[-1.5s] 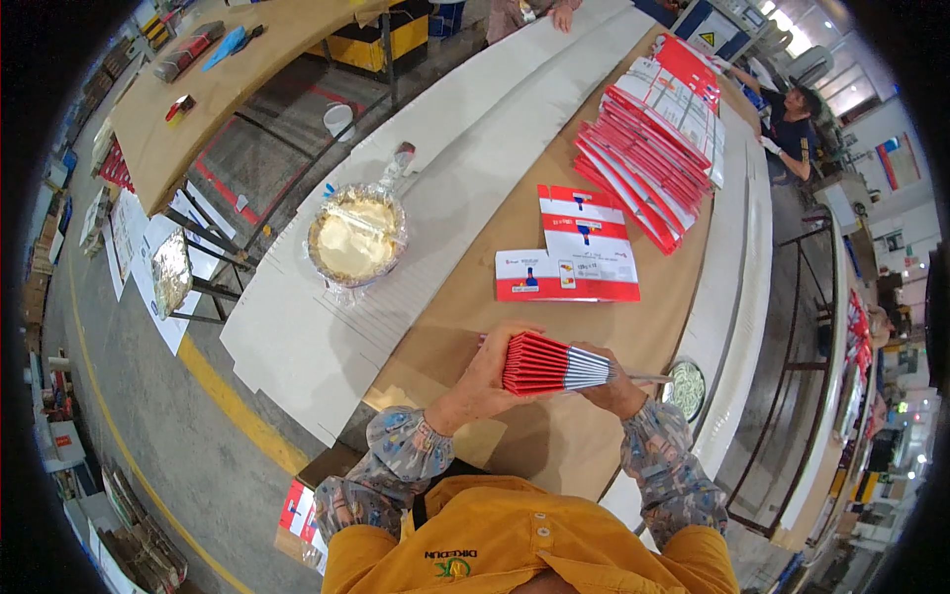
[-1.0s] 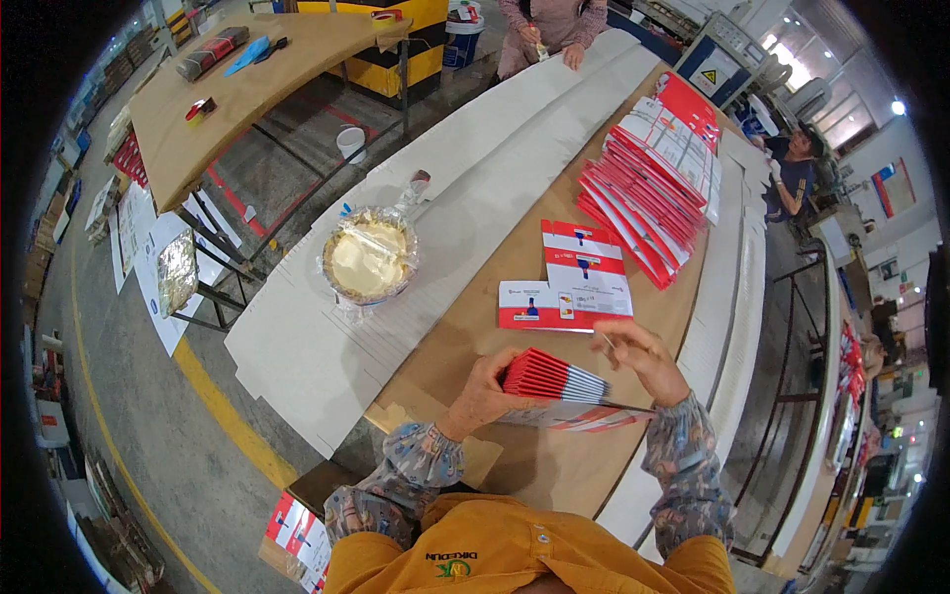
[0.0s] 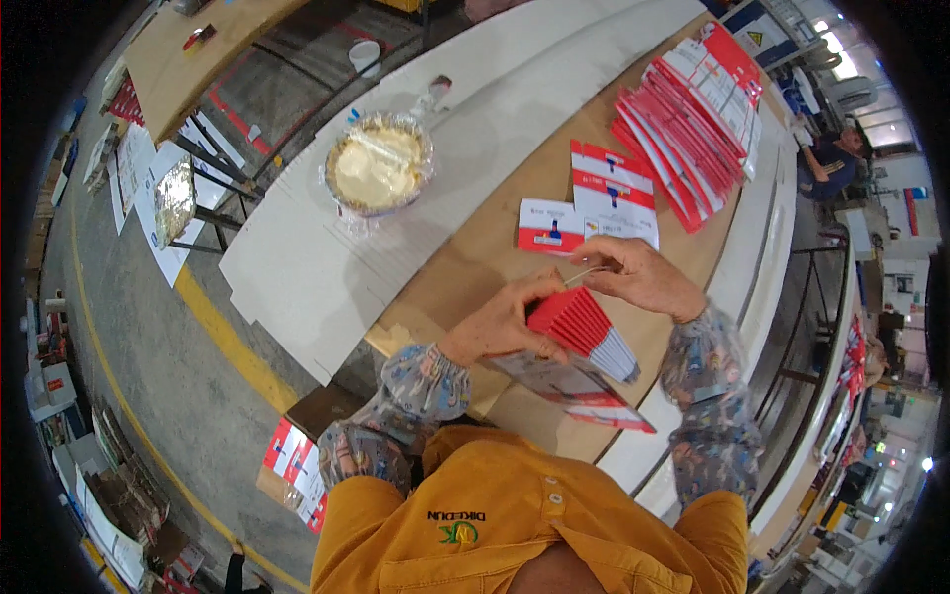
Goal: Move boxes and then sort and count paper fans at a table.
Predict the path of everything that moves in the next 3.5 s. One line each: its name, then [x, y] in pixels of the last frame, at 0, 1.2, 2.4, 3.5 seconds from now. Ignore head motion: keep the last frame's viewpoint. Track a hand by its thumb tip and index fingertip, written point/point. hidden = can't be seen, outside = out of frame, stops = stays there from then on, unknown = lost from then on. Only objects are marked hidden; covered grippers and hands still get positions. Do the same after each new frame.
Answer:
bundle of red and white flat cartons: [576, 356] [589, 342] [413, 407] [301, 510]
pale rubber band: [579, 275] [587, 340] hidden [273, 464]
left hand: [564, 363]/[571, 312] [583, 357]/[587, 297] [414, 452]/[387, 397] [306, 498]/[289, 493]
right hand: [593, 262]/[586, 256] [613, 358]/[654, 324] [616, 303]/[610, 236] [311, 497]/[265, 500]

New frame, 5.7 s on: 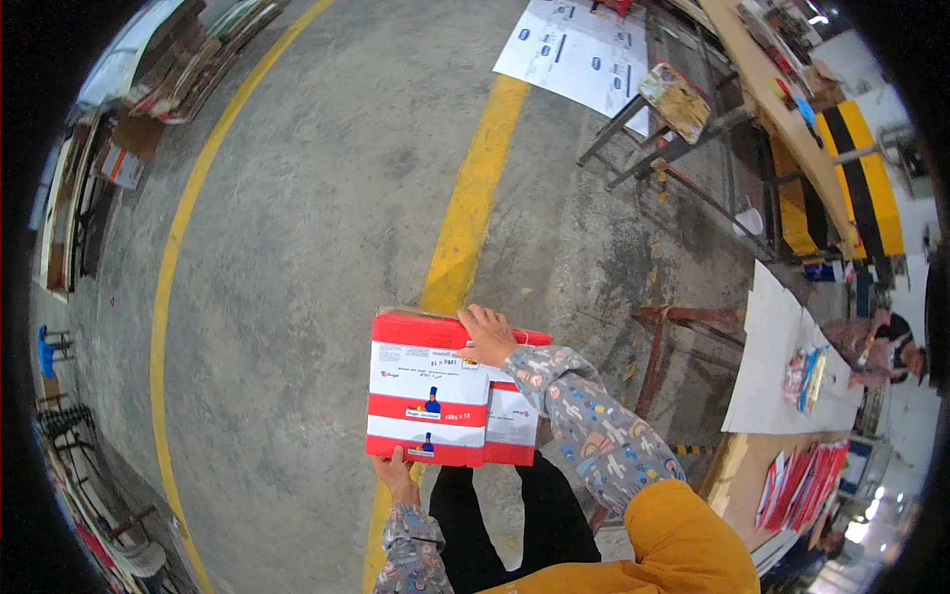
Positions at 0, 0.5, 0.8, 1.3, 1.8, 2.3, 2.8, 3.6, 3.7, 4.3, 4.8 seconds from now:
bundle of red and white flat cartons: [441, 392] [466, 379] stops
red and white flat carton: [785, 474] [785, 474] [785, 474] [785, 474] [788, 420] [794, 432] [793, 439] hidden hidden hidden hidden
bundle of red and white flat cartons: hidden hidden hidden hidden hidden hidden [779, 442] [751, 437] stops
left hand: [398, 445]/[385, 439] [366, 451]/[359, 440] [407, 452]/[391, 445] [699, 438]/[700, 433] [740, 442]/[733, 440] [746, 424]/[741, 418] [753, 427]/[746, 419] [749, 430]/[746, 418] [749, 429]/[746, 417] [749, 426]/[746, 413] [748, 432]/[745, 423]
right hand: [460, 354]/[463, 319] [560, 482]/[565, 467] [625, 508]/[626, 497] [740, 473]/[737, 473] [749, 458]/[744, 458] [783, 470]/[773, 467] [767, 474]/[765, 470] [775, 466]/[766, 468] [777, 463]/[767, 464] [778, 456]/[778, 453] [769, 473]/[767, 470]

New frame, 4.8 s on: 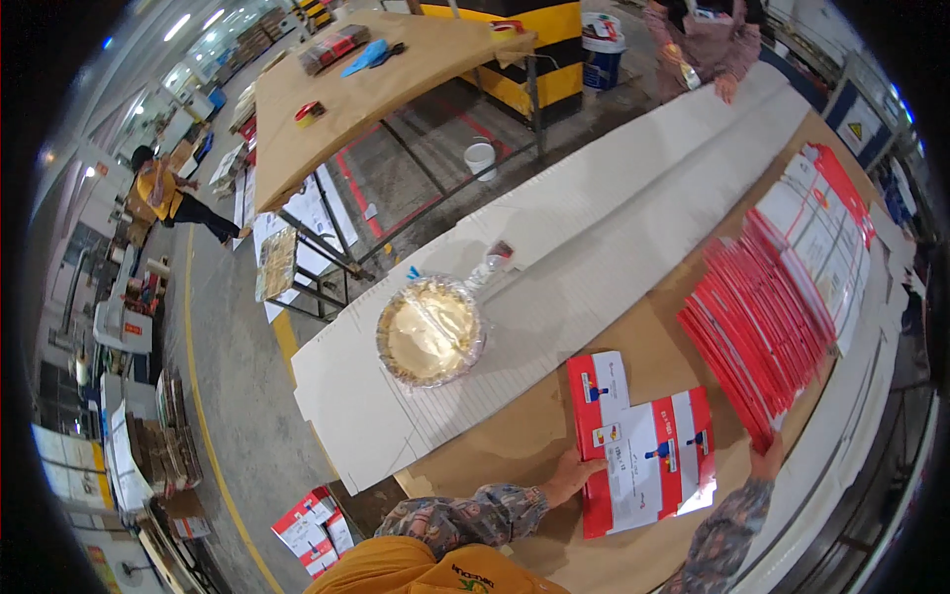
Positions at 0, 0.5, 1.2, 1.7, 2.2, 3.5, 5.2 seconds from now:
bundle of red and white flat cartons: [638, 448] [641, 450] [639, 465] [629, 494] [593, 507] [540, 507] [601, 527]
left hand: [605, 461]/[604, 446] [609, 457]/[606, 438] [610, 461]/[607, 438] [562, 505]/[581, 447] [535, 526]/[560, 464] [507, 508]/[522, 475] [566, 547]/[579, 492]
right hand: [770, 431]/[767, 425] [727, 490]/[719, 482] [582, 533]/[585, 521] [632, 535]/[705, 512] [590, 535]/[668, 506] unknown

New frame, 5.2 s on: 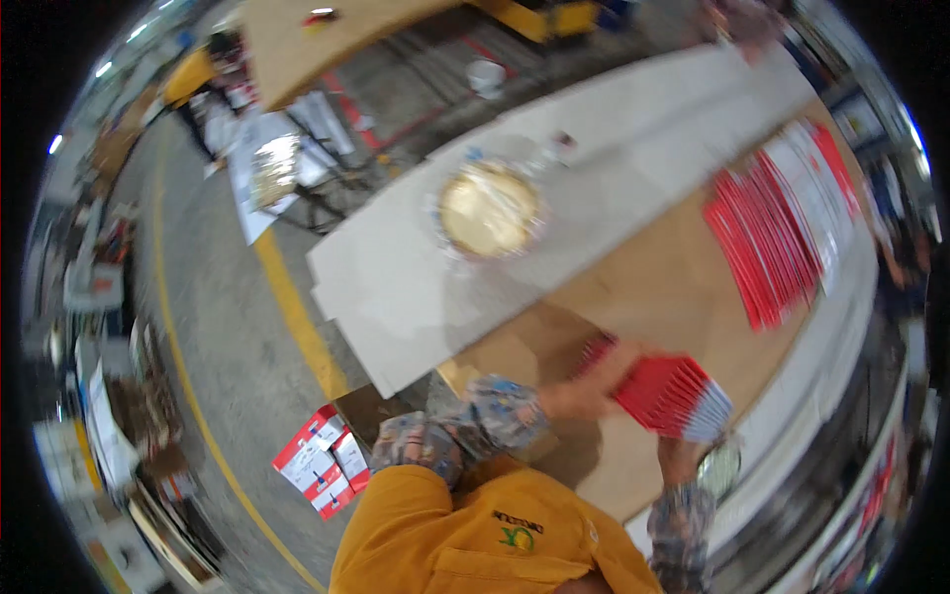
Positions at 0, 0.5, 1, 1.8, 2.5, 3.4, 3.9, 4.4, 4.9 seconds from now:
bundle of red and white flat cartons: [668, 394] [659, 394] [659, 378] [661, 370] [682, 367] [681, 380] stops
left hand: [647, 412]/[660, 355] [640, 395]/[641, 362] [645, 381]/[642, 358] [664, 381]/[662, 337] [656, 380]/[654, 349] [654, 376]/[653, 352] stops
right hand: [671, 408]/[678, 383] [656, 399]/[670, 381] [618, 399]/[708, 341] [678, 342]/[686, 357] [683, 428]/[710, 406] [675, 425]/[686, 418] [676, 424]/[691, 410] [681, 414]/[694, 403] [678, 411]/[688, 405]

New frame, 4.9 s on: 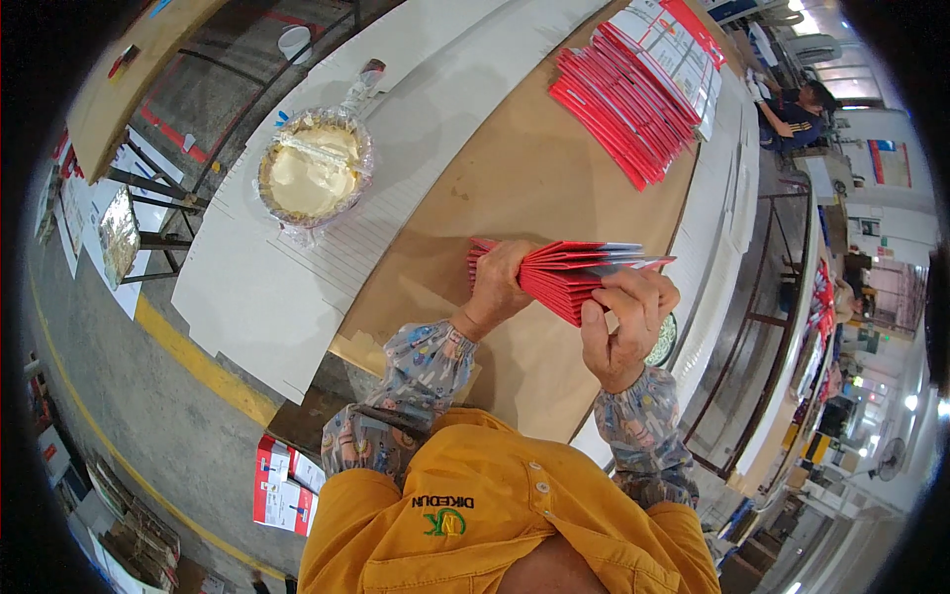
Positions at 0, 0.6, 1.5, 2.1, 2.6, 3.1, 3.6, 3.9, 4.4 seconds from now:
bundle of red and white flat cartons: [579, 275] [569, 281] [578, 267] [520, 297] [519, 291] [524, 289] [528, 316] [515, 319] [566, 278]
red and white flat carton: hidden hidden [730, 216] [598, 187] stops
left hand: [551, 273]/[544, 253] [550, 280]/[551, 247] [548, 276]/[540, 253] [476, 250]/[468, 245] [468, 251]/[470, 255] [470, 254]/[459, 248] [466, 266]/[468, 266] [419, 271]/[427, 272] [547, 268]/[536, 247]
right hand: [587, 301]/[596, 292] [595, 263]/[603, 229] [787, 190]/[779, 194] [555, 206]/[562, 191] [443, 348]/[469, 308] [452, 333]/[477, 305] [444, 196]/[457, 191] [432, 196]/[443, 193] [569, 252]/[608, 228]

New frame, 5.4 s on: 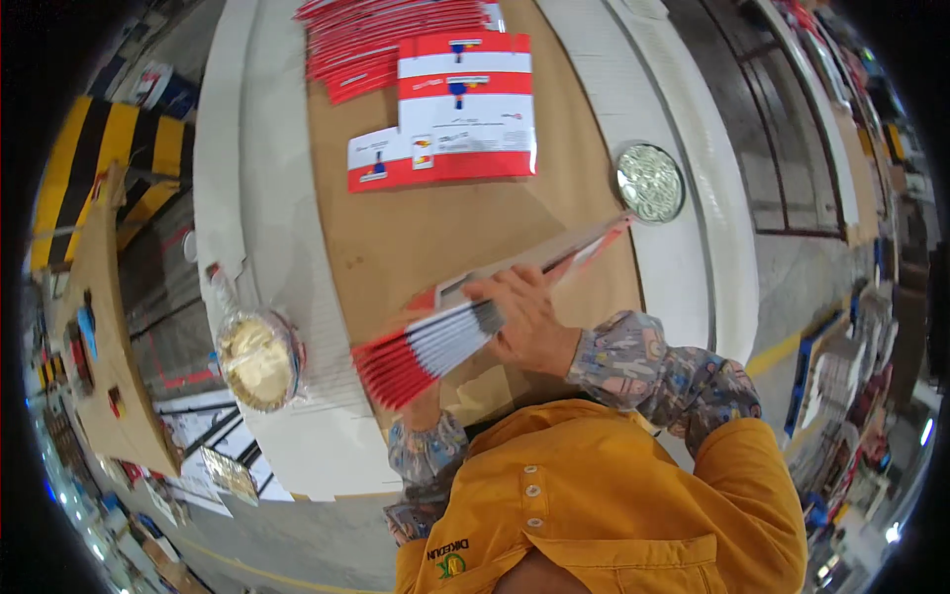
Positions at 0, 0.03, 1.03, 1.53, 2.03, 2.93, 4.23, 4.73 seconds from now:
bundle of red and white flat cartons: [468, 324] [466, 330] [477, 325] [476, 320] [471, 318] [484, 312] [523, 368] [519, 380]
pale rubber band: hidden hidden hidden hidden hidden [644, 158] [501, 296] [517, 287]
left hand: [429, 341]/[416, 322] [427, 342]/[413, 324] [423, 340]/[409, 336] [426, 350]/[396, 317] [442, 340]/[402, 318] [442, 328]/[426, 312] [523, 368]/[503, 343] [513, 389]/[495, 358]
right hand: [483, 324]/[474, 288] [479, 329]/[470, 293] [625, 189]/[632, 194] [665, 163]/[664, 169] [668, 185]/[668, 185] [653, 147]/[655, 147] [522, 296]/[516, 281] [548, 219]/[536, 210]

